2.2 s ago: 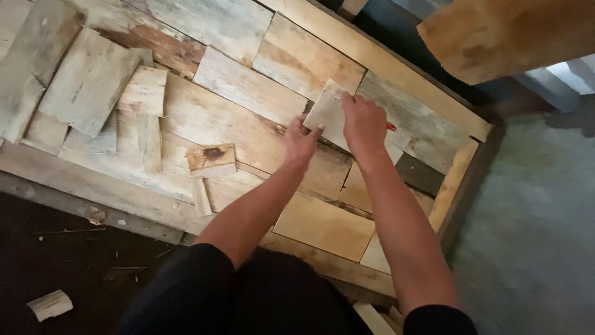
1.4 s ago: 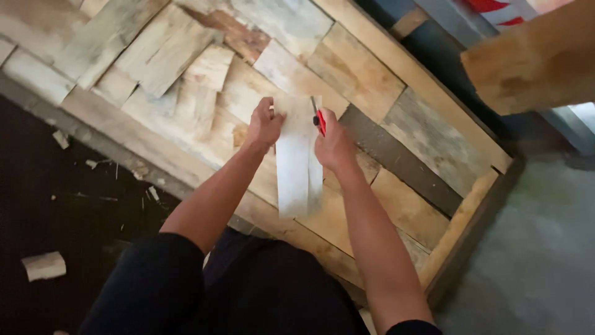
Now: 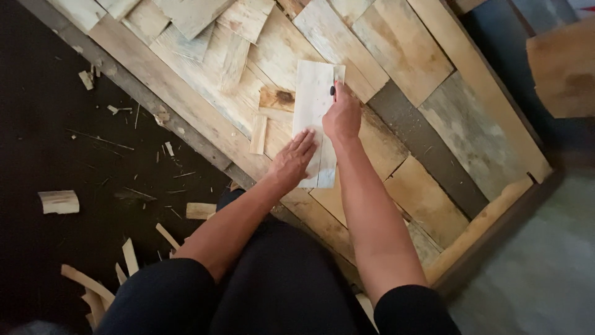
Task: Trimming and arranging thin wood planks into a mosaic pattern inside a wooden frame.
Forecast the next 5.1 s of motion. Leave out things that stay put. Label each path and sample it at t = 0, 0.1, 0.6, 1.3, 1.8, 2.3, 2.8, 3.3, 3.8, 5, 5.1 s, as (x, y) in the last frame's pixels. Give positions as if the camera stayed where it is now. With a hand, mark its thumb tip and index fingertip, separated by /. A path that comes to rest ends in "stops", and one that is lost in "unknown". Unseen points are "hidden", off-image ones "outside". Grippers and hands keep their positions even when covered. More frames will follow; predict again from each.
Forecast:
pale white wood plank: (313, 121) (315, 121) (316, 120) (316, 115) (317, 114) (318, 111) (321, 108) (322, 108) (324, 109) (321, 104) (322, 103)
red utility knife: (335, 91) (336, 92) (337, 92) (336, 93) (337, 100) (338, 110) (338, 123) (336, 132) (335, 143) (332, 163) (332, 163)
left hand: (308, 177)/(315, 143) (307, 176)/(316, 142) (308, 175)/(317, 141) (309, 171)/(317, 136) (309, 169)/(318, 136) (308, 166)/(319, 134) (310, 162)/(322, 130) (310, 162)/(322, 129) (311, 162)/(323, 130) (311, 158)/(330, 128) (314, 157)/(333, 128)
right hand: (337, 99)/(336, 84) (336, 99)/(337, 84) (338, 100)/(337, 91) (334, 107)/(338, 89) (334, 114)/(340, 95) (338, 125)/(341, 104) (339, 136)/(343, 117) (338, 145)/(341, 126) (336, 158)/(338, 137) (333, 172)/(334, 157) (334, 173)/(334, 158)

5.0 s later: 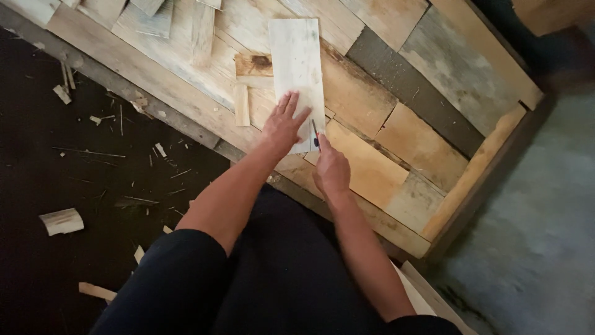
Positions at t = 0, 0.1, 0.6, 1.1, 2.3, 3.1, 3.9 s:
red utility knife: (318, 140) (318, 141) (321, 154) (319, 156) (335, 140) (317, 40) (321, 68)
left hand: (299, 142)/(310, 107) (301, 139)/(313, 106) (300, 135)/(314, 107) (309, 150)/(310, 106) (310, 144)/(311, 102) (313, 144)/(312, 101) (316, 143)/(313, 99)
right hand: (321, 150)/(319, 135) (322, 150)/(319, 135) (328, 169)/(322, 149) (325, 171)/(321, 152) (337, 148)/(339, 132) (318, 52)/(319, 26) (323, 82)/(323, 61)

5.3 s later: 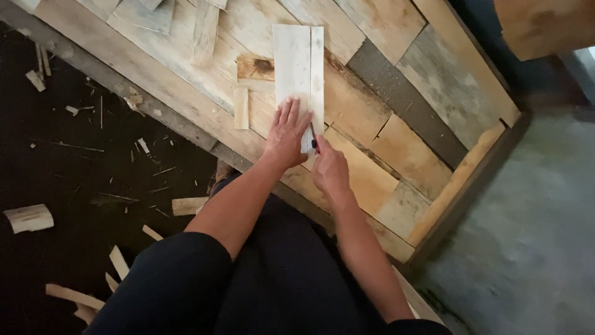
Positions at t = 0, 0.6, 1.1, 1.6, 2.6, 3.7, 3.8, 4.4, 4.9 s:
pale white wood plank: (294, 88) (294, 85) (293, 84) (293, 84) (296, 95) (246, 72) (264, 81) (374, 124) (394, 107)
red utility knife: (315, 143) (317, 154) (314, 166) (315, 171) hidden (318, 204) stops
narrow white wood strip: (318, 84) (318, 84) (318, 84) (318, 84) (318, 84) (273, 151) stops
left hand: (305, 154)/(309, 111) (307, 154)/(309, 108) (306, 154)/(309, 107) (306, 153)/(311, 106) (281, 121)/(270, 105) (268, 114)/(264, 115) (283, 123)/(280, 123) (323, 109)/(321, 102) (347, 83)/(357, 76)
right hand: (321, 156)/(317, 134) (320, 166)/(316, 151) (320, 173)/(317, 156) (321, 181)/(318, 164) (329, 156)/(335, 155) (315, 177)/(318, 174) (323, 169)/(324, 163) (392, 169)/(390, 165) (414, 147)/(414, 141)

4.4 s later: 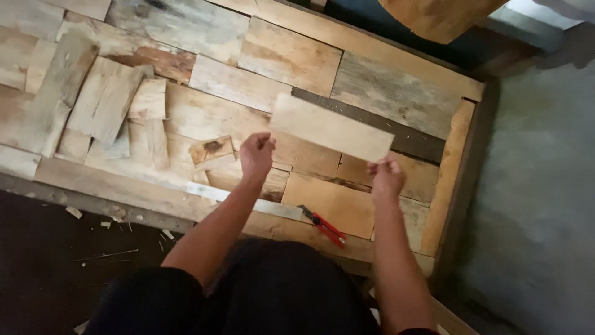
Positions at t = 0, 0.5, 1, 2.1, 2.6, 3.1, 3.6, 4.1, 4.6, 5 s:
pale white wood plank: (332, 128) (344, 98) (343, 101) (345, 107) (346, 104) (344, 103) (340, 54) stops
left hand: (272, 141)/(269, 136) (280, 109)/(286, 99) (282, 111)/(288, 105) (298, 112)/(298, 88) (299, 110)/(298, 87) (299, 111)/(297, 86) (304, 133)/(305, 101) (314, 142)/(308, 107) (296, 157)/(291, 124) (219, 160)/(214, 152)
right hand: (382, 160)/(379, 157) (395, 126)/(394, 121) (392, 133)/(396, 129) (390, 145)/(400, 137) (387, 143)/(397, 133) (386, 143)/(395, 132) (362, 134)/(372, 116) (332, 143)/(343, 119) (336, 143)/(350, 123) (329, 160)/(336, 142)

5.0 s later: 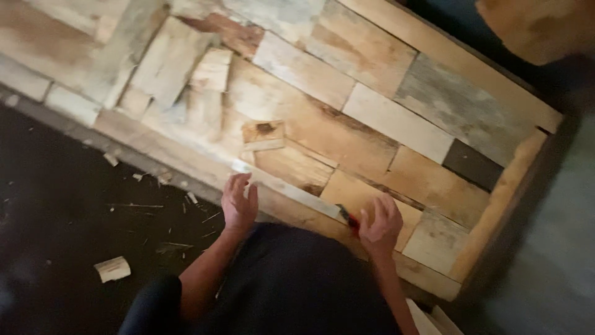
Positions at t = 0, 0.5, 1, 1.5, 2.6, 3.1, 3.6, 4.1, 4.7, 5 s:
red utility knife: (351, 221) (366, 209) (368, 209) (367, 210) (372, 213) (377, 213) (377, 214) (376, 217) (414, 232) (424, 236)
wide beige wood plank: (170, 61) (170, 61) (206, 37) (204, 28) (282, 138) stops
long gray-tan wood plank: (127, 51) (127, 51) (127, 51) (127, 51) (127, 51) (132, 37) (138, 31) (161, 22) (336, 143) (424, 238)
left hand: (254, 185)/(250, 176) (236, 120)/(223, 110) (209, 80)/(194, 79) (206, 77)/(210, 84) (243, 126)/(240, 122) (158, 91)/(139, 73) (158, 88)/(113, 55) (166, 85)/(119, 49) (276, 138)/(271, 95) (324, 182)/(338, 149)
right hand: (364, 211)/(377, 196) (360, 214)/(370, 200) (360, 222)/(374, 204) (358, 223)/(375, 207) (364, 223)/(378, 206) (369, 225)/(384, 205) (379, 222)/(385, 208) (377, 221)/(378, 213) (406, 221)/(407, 219) (416, 222)/(423, 214)

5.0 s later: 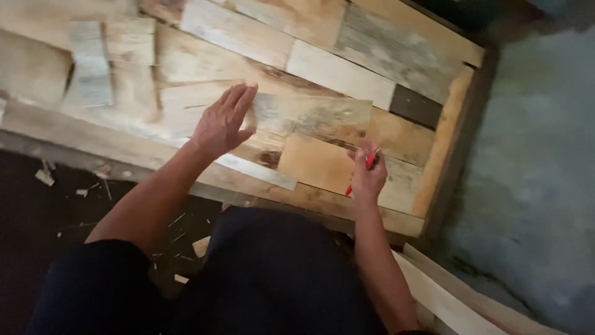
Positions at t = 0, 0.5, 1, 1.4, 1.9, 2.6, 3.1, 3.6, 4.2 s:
red utility knife: (370, 161) (387, 174) (404, 152) (400, 139) (399, 142) (399, 143) (378, 136) (353, 122) (353, 124)
long gray-tan wood plank: (311, 118) (353, 142) (369, 122) (366, 113) (368, 113) (362, 112) (366, 119) (370, 120) (372, 120)
left hand: (252, 128)/(253, 84) (293, 142)/(305, 104) (312, 127)/(312, 105) (311, 124)/(311, 102) (314, 122)/(310, 105) (329, 125)/(335, 106) (331, 125)/(337, 114) (340, 119)/(345, 104) (337, 128)/(338, 119)
right hand: (361, 149)/(368, 141) (378, 164)/(381, 163) (392, 147)/(395, 146) (390, 137)/(392, 141) (389, 139)/(392, 139) (387, 139)/(394, 141) (373, 143)/(379, 130) (348, 135)/(361, 116) (348, 136)/(361, 118)

